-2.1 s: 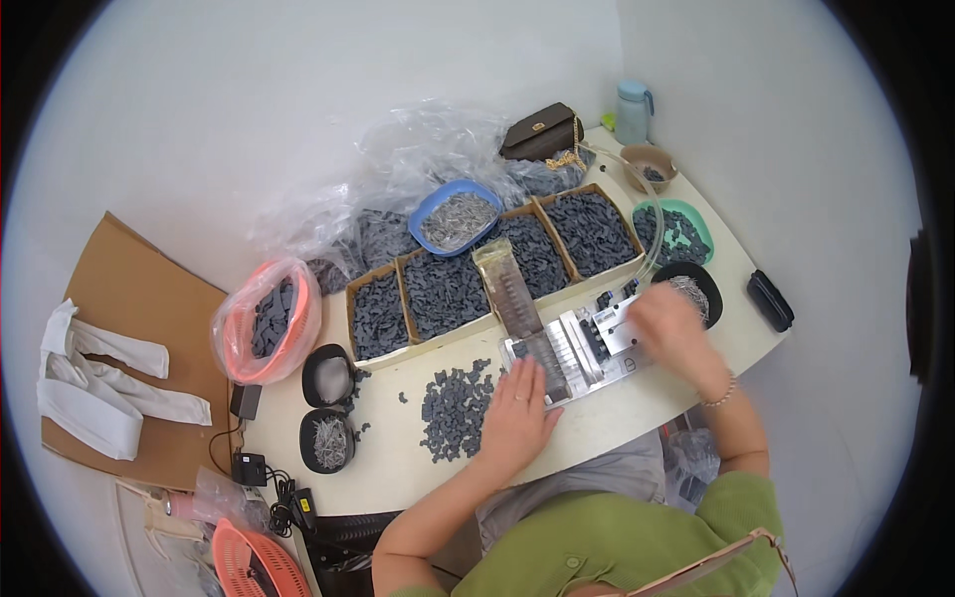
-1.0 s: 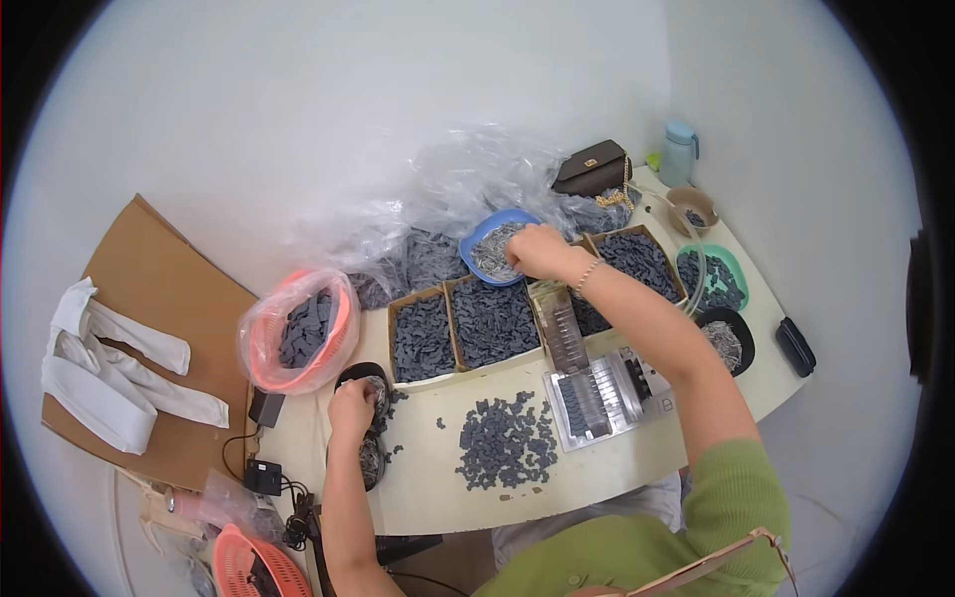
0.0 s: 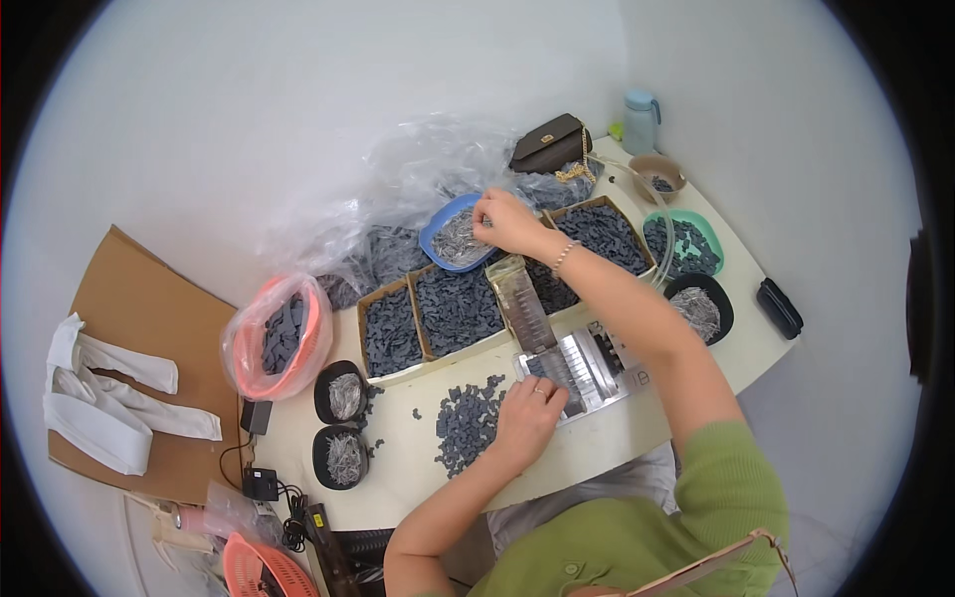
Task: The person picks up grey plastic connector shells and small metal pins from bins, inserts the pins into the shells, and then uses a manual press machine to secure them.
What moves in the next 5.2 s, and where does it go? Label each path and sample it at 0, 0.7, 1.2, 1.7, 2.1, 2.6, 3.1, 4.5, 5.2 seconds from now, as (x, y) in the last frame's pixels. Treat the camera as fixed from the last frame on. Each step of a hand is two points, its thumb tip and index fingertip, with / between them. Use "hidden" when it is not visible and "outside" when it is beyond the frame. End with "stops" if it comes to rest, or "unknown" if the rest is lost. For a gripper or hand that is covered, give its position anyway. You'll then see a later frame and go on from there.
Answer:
hinged press lid with taped end: (522, 306) (522, 306) (522, 306) (522, 306) (522, 306) (522, 306) (522, 306) (524, 308) (556, 382)
left hand: (553, 408)/(562, 393) (560, 413)/(540, 366) (563, 406)/(539, 364) (557, 405)/(535, 364) (561, 411)/(539, 366) (566, 408)/(543, 361) unknown
right hand: (477, 233)/(481, 229) (563, 370)/(557, 361) (566, 376)/(560, 360) (564, 368)/(563, 362) (573, 383)/(567, 375) (575, 372)/(558, 357) (577, 374)/(557, 361) (501, 273)/(505, 260) (575, 460)/(562, 442)

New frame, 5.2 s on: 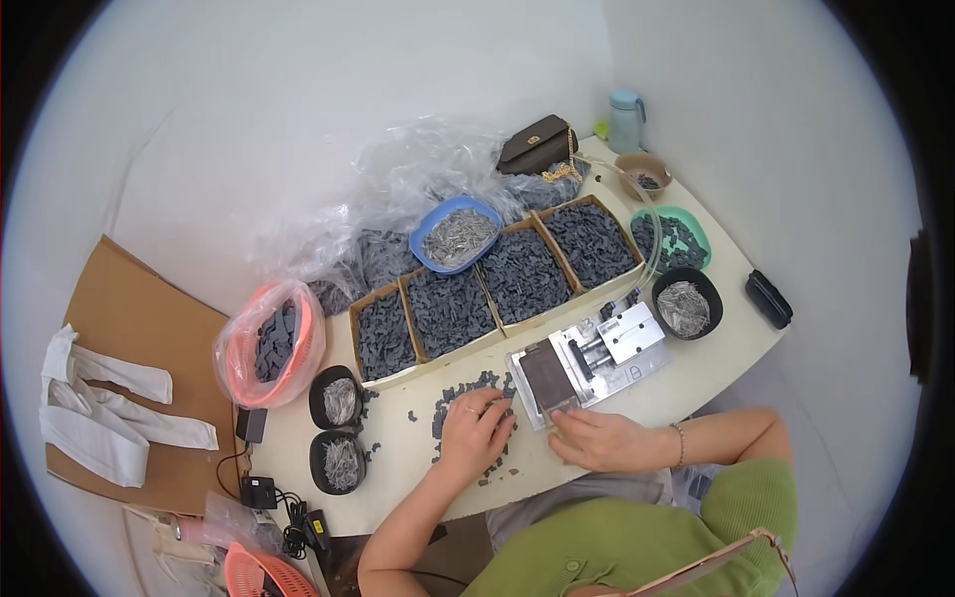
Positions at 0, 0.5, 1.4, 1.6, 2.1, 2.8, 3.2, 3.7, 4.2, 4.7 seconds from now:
hinged press lid with taped end: (549, 379) (516, 302) stops
grey strip of linked shells: (544, 383) (544, 383) (290, 330) hidden hidden hidden hidden hidden hidden hidden
left hand: (509, 419)/(508, 404) (544, 417)/(542, 401) (306, 336)/(297, 331) (341, 340)/(330, 329) (476, 370)/(477, 361) (539, 423)/(540, 418) (474, 329)/(467, 325) (467, 315)/(461, 309) (539, 416)/(544, 400) (498, 403)/(498, 387)
right hand: (572, 455)/(558, 438) (520, 292)/(512, 260) (602, 251)/(595, 249) (595, 273)/(590, 264) (568, 347)/(564, 339) (561, 407)/(554, 398) (567, 414)/(549, 403) (549, 280)/(546, 280) (551, 356)/(548, 348) (555, 423)/(548, 392)

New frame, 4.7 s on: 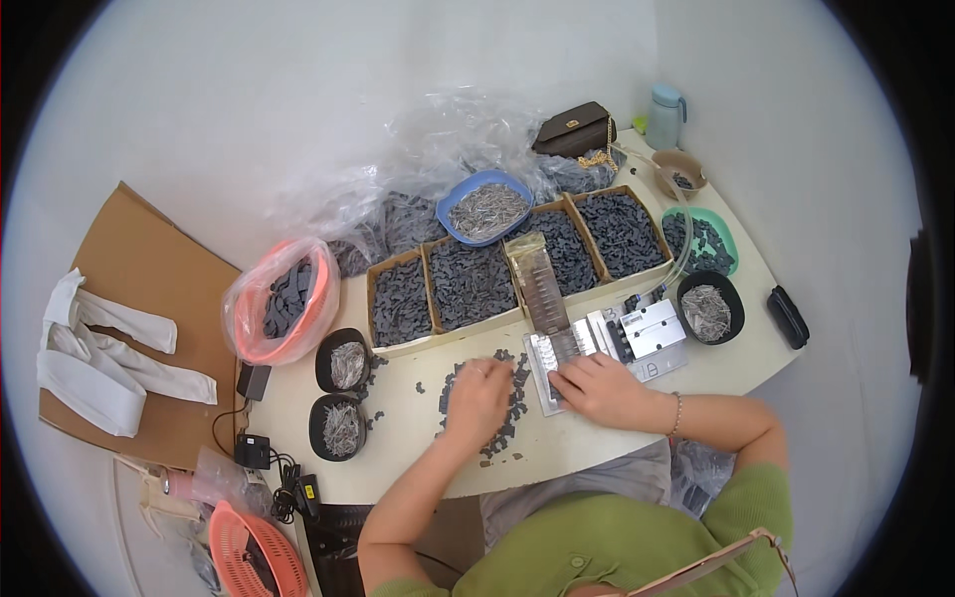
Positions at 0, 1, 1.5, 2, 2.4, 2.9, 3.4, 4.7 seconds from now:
left hand: (509, 384)/(512, 368) (559, 402)/(563, 373) (503, 372)/(501, 366) (552, 398)/(561, 371) (487, 380)/(492, 373) (532, 361)/(539, 351) (535, 397)/(545, 377) (543, 362)/(543, 348)
right hand: (565, 411)/(561, 379) (510, 355)/(512, 351) (537, 339)/(531, 332) (516, 350)/(514, 347) (519, 343)/(515, 339) (567, 381)/(557, 369) (507, 354)/(496, 351) (650, 255)/(649, 247)

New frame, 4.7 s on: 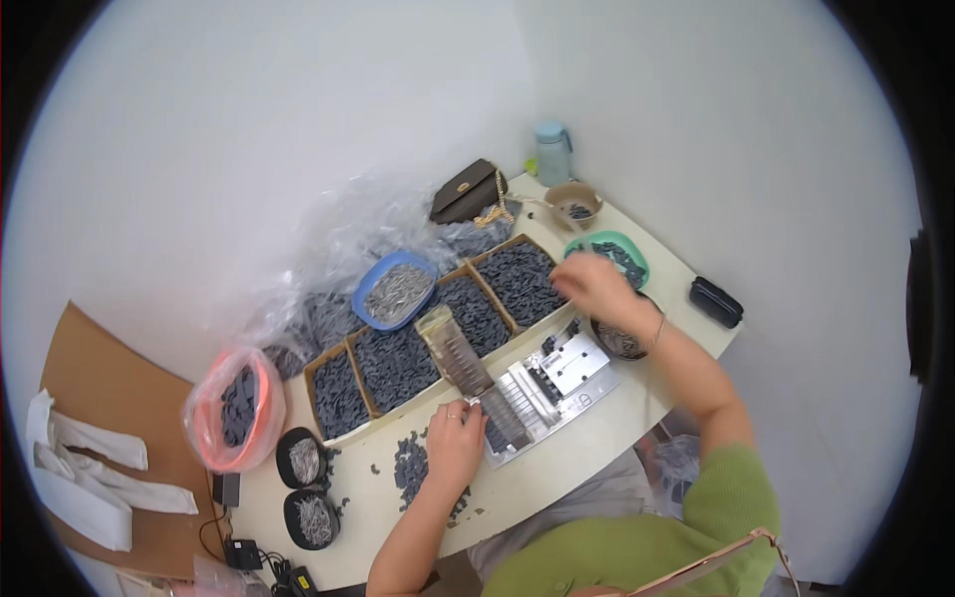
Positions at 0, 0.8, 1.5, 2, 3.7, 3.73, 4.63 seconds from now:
left hand: (483, 420)/(479, 407) (329, 489)/(320, 482) (304, 522)/(298, 522) (460, 461)/(458, 456) (536, 473)/(503, 426) (526, 472)/(493, 425) (308, 465)/(304, 463)
right hand: (560, 293)/(557, 286) (520, 368)/(509, 364) (562, 301)/(557, 293) (599, 223)/(595, 213) (545, 446)/(523, 422) (546, 447)/(522, 422) (426, 313)/(424, 306)

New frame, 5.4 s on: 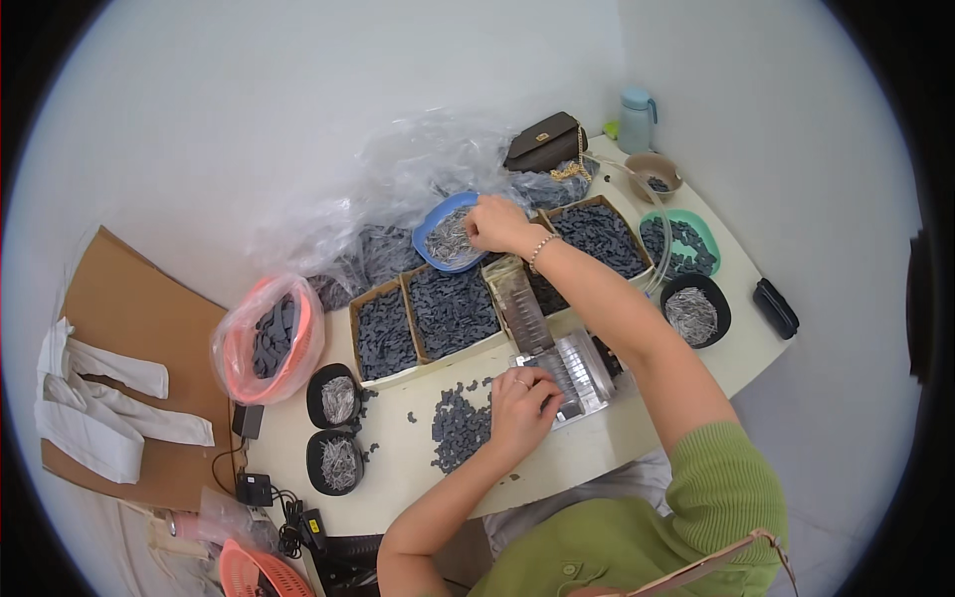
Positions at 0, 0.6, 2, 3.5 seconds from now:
left hand: (557, 398)/(553, 395) (578, 441)/(561, 400) (563, 427)/(548, 387) (565, 437)/(544, 387)
right hand: (477, 236)/(476, 235) (543, 360)/(542, 352) (571, 379)/(554, 353) (486, 229)/(491, 218)

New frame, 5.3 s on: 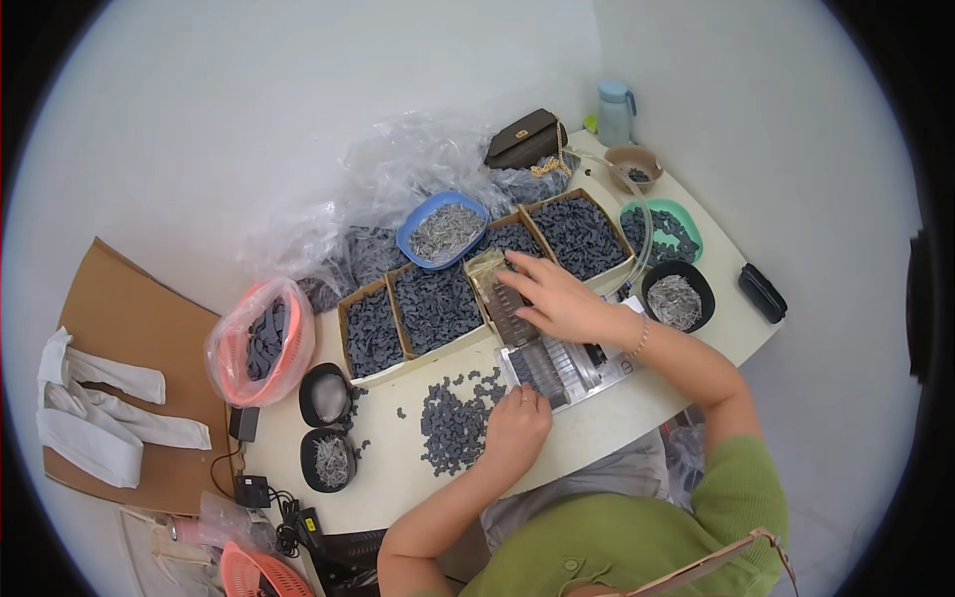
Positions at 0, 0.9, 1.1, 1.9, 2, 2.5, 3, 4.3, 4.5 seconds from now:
left hand: (536, 411)/(532, 400) (509, 382)/(504, 374) (511, 381)/(506, 377) (515, 391)/(511, 389) (514, 388)/(511, 386) (511, 389)/(510, 382) (341, 351)/(340, 349) (536, 428)/(544, 405) (536, 435)/(544, 410)
right hand: (521, 310)/(502, 276) (528, 378)/(525, 372) (523, 377)/(522, 370) (533, 392)/(527, 385) (532, 390)/(525, 384) (536, 389)/(514, 371) (598, 263)/(587, 244) (553, 375)/(532, 367) (553, 387)/(532, 380)

